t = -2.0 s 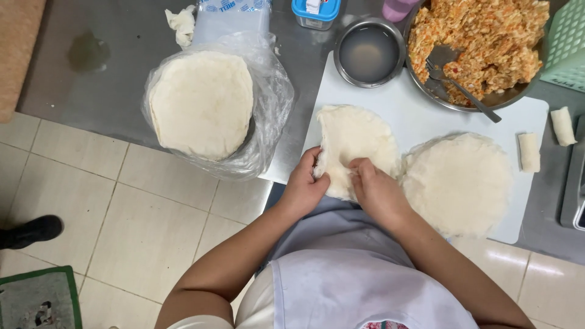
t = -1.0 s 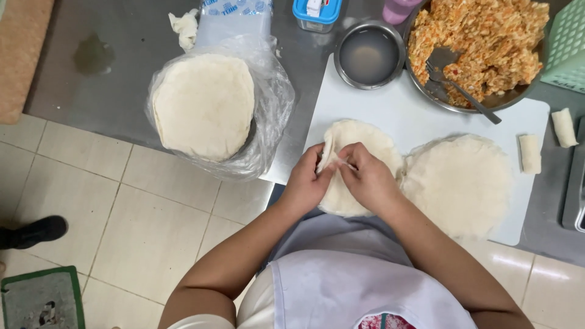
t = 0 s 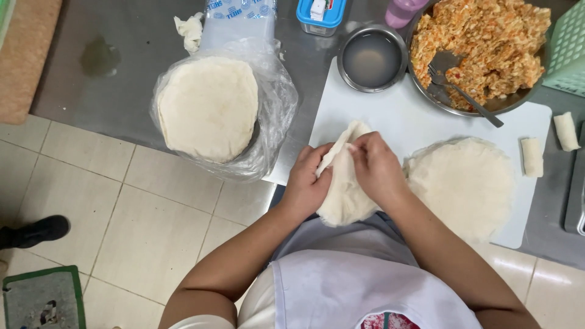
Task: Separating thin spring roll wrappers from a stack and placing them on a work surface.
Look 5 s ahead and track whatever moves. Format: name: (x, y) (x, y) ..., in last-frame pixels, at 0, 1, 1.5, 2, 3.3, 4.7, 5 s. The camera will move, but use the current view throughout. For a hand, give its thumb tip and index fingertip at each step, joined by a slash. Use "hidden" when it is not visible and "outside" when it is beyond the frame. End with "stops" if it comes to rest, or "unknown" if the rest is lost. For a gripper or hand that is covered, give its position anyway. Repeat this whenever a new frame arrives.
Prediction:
small stack of round wrappers: (348, 175) (344, 179) (344, 182) (339, 164) (333, 170) (340, 185) (343, 178)
left hand: (328, 166)/(334, 143) (330, 164)/(334, 140) (327, 163)/(332, 135) (318, 160)/(320, 144) (312, 157)/(316, 138) (335, 164)/(335, 147) (330, 161)/(334, 145)
right hand: (352, 151)/(357, 148) (340, 156)/(346, 154) (341, 148)/(352, 147) (358, 145)/(364, 144) (358, 153)/(357, 144) (338, 165)/(349, 155) (352, 149)/(364, 144)

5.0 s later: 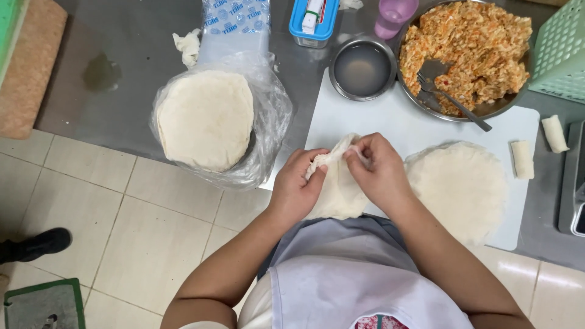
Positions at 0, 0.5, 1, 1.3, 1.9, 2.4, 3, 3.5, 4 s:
right hand: (345, 155)/(357, 151) (340, 157)/(348, 155) (344, 150)/(357, 144) (341, 161)/(344, 154) (340, 163)/(341, 163) (343, 161)/(344, 156) (345, 149)/(353, 147) (334, 155)/(348, 148) (352, 161)/(351, 155)

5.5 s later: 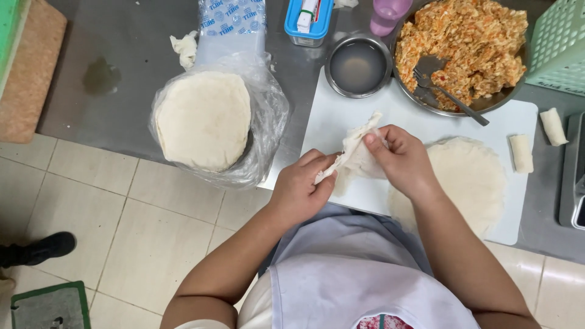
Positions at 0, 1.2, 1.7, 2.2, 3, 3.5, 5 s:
small stack of round wrappers: (342, 163) (343, 158) (344, 158) (344, 158) (350, 150) (353, 152) (353, 157)
thin round spring roll wrapper: (366, 155) (444, 188) (464, 197) (448, 184) stops
left hand: (333, 173)/(338, 158) (319, 162)/(316, 145) (316, 159)/(313, 145) (319, 184)/(310, 159) (325, 180)/(321, 167) (339, 187)/(329, 167) (330, 184)/(322, 167)
right hand: (371, 137)/(370, 142) (494, 178)/(496, 181) (540, 185)/(542, 187) (483, 195)/(490, 189) (350, 189)/(345, 179) (345, 179)/(352, 168) (344, 177)/(352, 169)

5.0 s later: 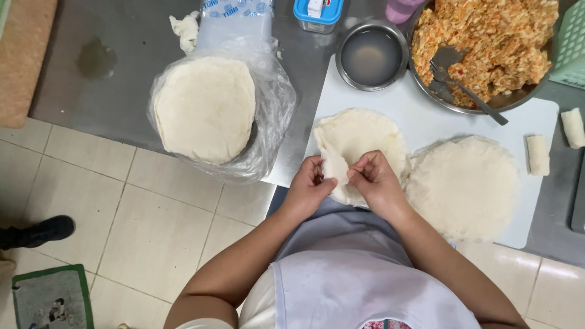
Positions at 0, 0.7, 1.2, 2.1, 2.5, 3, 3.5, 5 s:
small stack of round wrappers: (361, 154) (359, 156) (358, 165) (351, 174) (352, 171) (351, 171) (355, 148) (340, 171)
thin torn spring roll wrapper: hidden hidden hidden hidden hidden (367, 161) (421, 138) (357, 165)
left hand: (336, 181)/(329, 163) (341, 182)/(328, 161) (327, 184)/(327, 157) (327, 157)/(327, 139) (337, 164)/(336, 141) (332, 145)/(335, 137) (306, 135)/(310, 128) (327, 156)/(333, 141)
right hand: (351, 174)/(359, 166) (355, 172)/(356, 168) (359, 161)/(366, 157) (371, 162)/(370, 157) (362, 155)/(360, 147) (375, 138)/(380, 130) (463, 118)/(479, 121) (369, 166)/(376, 152)

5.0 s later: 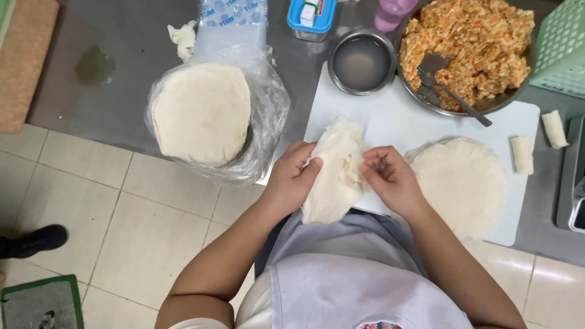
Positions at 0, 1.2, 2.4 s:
small stack of round wrappers: (333, 174) (332, 183) (302, 150)
thin torn spring roll wrapper: (349, 168) (355, 160) (364, 147)
left hand: (319, 158)/(326, 144) (320, 167)/(328, 151) (274, 134)/(265, 115)
right hand: (361, 169)/(367, 155) (364, 146)/(371, 142) (391, 142)/(402, 155)

